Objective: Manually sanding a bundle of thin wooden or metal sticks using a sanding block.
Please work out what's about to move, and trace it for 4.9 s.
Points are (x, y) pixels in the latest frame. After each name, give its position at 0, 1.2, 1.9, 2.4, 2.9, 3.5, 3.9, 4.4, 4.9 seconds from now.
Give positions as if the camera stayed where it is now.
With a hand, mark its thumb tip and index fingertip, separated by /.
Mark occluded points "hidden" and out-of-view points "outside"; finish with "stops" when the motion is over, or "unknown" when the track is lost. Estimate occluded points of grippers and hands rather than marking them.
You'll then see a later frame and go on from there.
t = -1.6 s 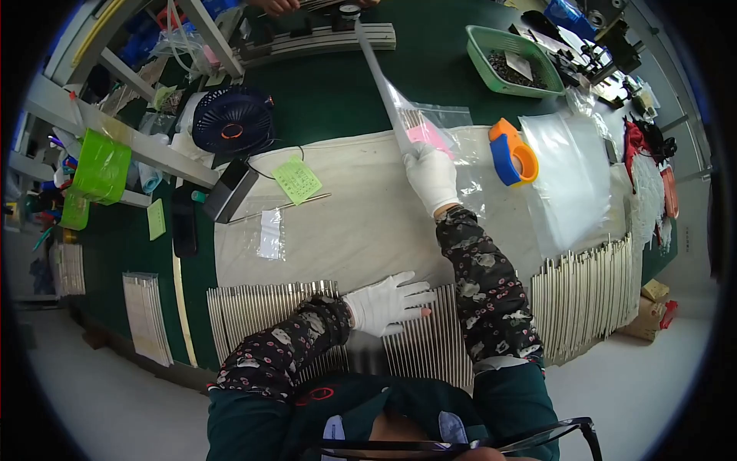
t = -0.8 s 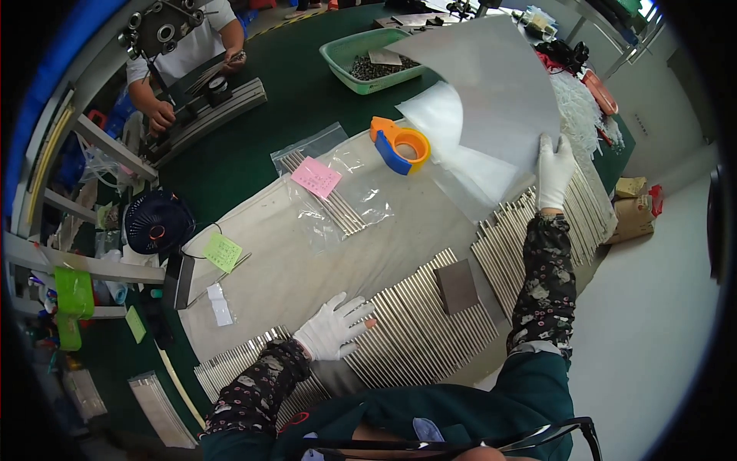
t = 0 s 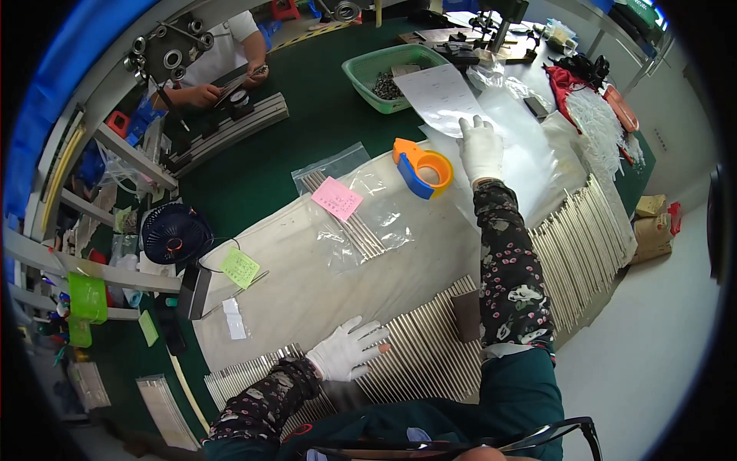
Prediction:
white paper sheet: (443, 100) (452, 117) (452, 117) hidden hidden hidden hidden hidden hidden
stack of clear plastic bags: (516, 156) (516, 156) (510, 164) (494, 154) stops
right hand: (465, 142)/(465, 123) (385, 226)/(402, 218) (482, 196)/(489, 183) (500, 198)/(498, 189) (507, 202)/(507, 175) (477, 178)/(483, 161) (479, 172)/(480, 169) (488, 167)/(486, 168) (512, 151)/(506, 147)

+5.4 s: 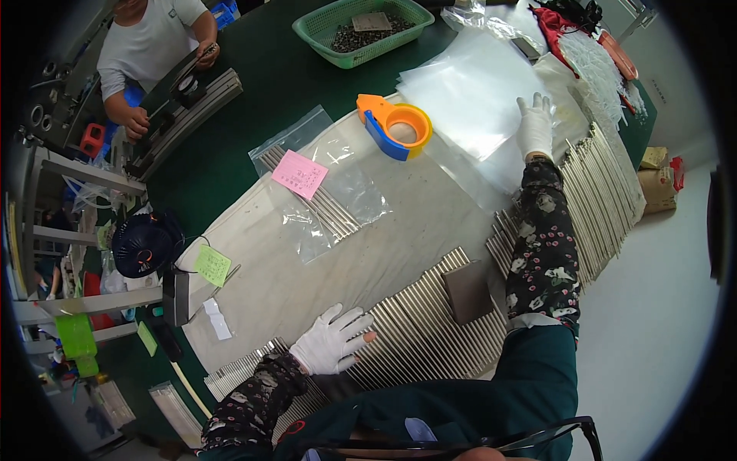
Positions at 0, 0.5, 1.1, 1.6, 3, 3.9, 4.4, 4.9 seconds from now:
stack of clear plastic bags: (472, 101) (480, 107) (487, 104) stops
left hand: (353, 363)/(370, 336) (353, 361)/(370, 335) (357, 358)/(372, 332) (361, 355)/(377, 329) (373, 344)/(385, 319) (292, 410)/(277, 396) (260, 418)/(235, 389) (271, 405)/(247, 384)
right hand: (527, 119)/(519, 100) (464, 175)/(463, 173) (425, 174)/(433, 148) (400, 154)/(415, 138) (392, 331)/(371, 295) (391, 340)/(381, 310) stops

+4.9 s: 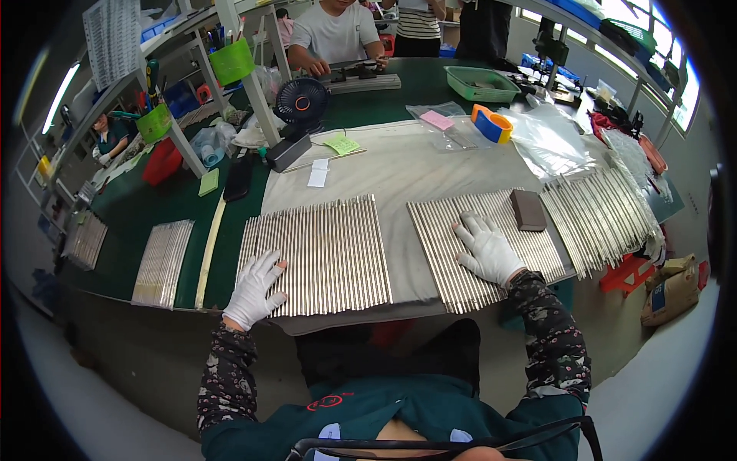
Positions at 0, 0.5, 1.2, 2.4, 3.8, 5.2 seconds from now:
left hand: (289, 298)/(283, 262) (284, 298)/(279, 260) (287, 303)/(283, 266) (299, 311)/(293, 274) (293, 310)/(287, 273) (381, 286)/(409, 244)
right hand: (455, 257)/(457, 226) (455, 256)/(456, 223) (458, 262)/(458, 227) (467, 268)/(470, 230) (464, 267)/(465, 230) (650, 420)/(653, 398)

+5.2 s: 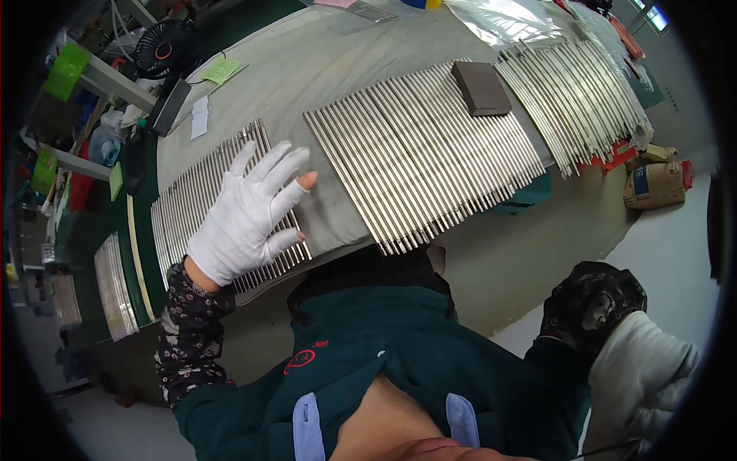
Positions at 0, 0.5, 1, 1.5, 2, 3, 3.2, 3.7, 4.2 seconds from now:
brown sanding block: (481, 89) (481, 86) (507, 79) (555, 91) (549, 87) stops
left hand: (295, 233)/(312, 171) (382, 216)/(407, 162) (393, 214)/(409, 160) (408, 216)/(420, 165) (405, 207)/(417, 155) (385, 204)/(398, 157) (383, 206)/(400, 161) (376, 213)/(396, 163) (375, 207)/(396, 158)
right hand: (644, 432)/(654, 408) (480, 95)/(505, 63) (504, 98)/(522, 66) (555, 107)/(571, 84) (540, 87)/(555, 66) (537, 105)/(558, 81) stops

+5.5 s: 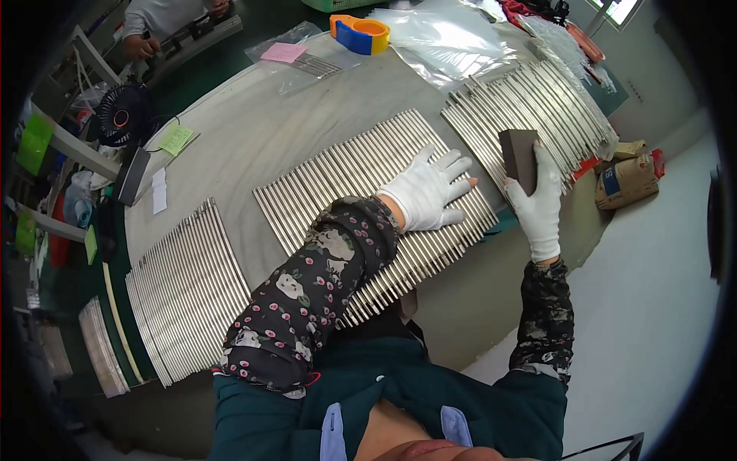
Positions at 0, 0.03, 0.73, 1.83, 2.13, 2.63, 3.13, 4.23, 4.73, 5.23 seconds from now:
brown sanding block: (519, 159) (519, 161) (516, 227) (505, 260) (500, 257) (489, 259) hidden (466, 242) stops
row of metal rods: (374, 207) (375, 208) (378, 213) (386, 221) (384, 219) (380, 218) (377, 219) stops
left hand: (459, 218)/(473, 180) (459, 218)/(472, 180) (458, 212)/(466, 173) (441, 198)/(452, 145) (370, 225)/(384, 174) (359, 240)/(375, 191) (377, 224)/(385, 204) (355, 149)/(344, 138) (357, 135)/(341, 128) (375, 144)/(376, 145)
right hand: (509, 180)/(537, 145) (509, 182)/(537, 147) (503, 257)/(528, 211) (495, 288)/(516, 245) (492, 286)/(512, 242) (483, 288)/(501, 242) unknown

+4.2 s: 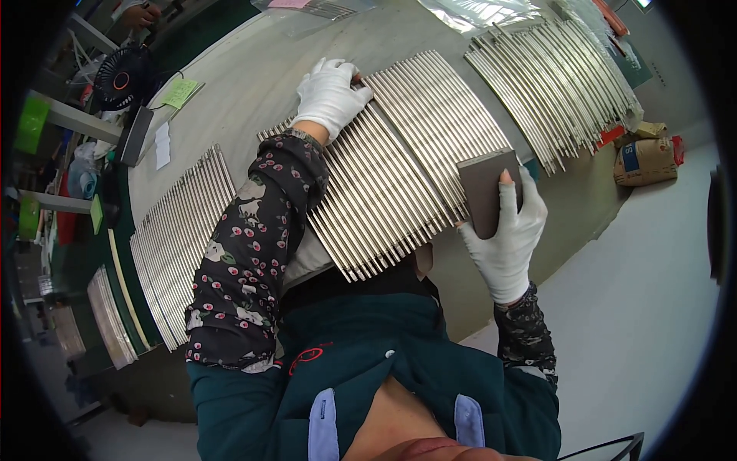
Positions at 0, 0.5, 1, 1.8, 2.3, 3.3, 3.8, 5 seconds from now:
brown sanding block: (488, 192) (489, 194) (485, 191) (432, 190) (437, 177) (448, 199) (441, 202) (501, 192)
single thin metal rod: (411, 150) (413, 150) (408, 132) (404, 135) stops
left hand: (369, 93)/(357, 83) (370, 77)/(353, 71) (390, 84)/(391, 86) (390, 87)/(389, 93) (390, 90)/(389, 95) (388, 88)/(387, 91) (386, 88)/(386, 92) (380, 83)/(380, 88)
right hand: (467, 223)/(509, 168) (464, 222)/(506, 173) (465, 218)/(507, 168) (439, 213)/(445, 165) (441, 199)/(452, 152) (449, 222)/(458, 174) (448, 223)/(454, 179) (489, 218)/(507, 174)

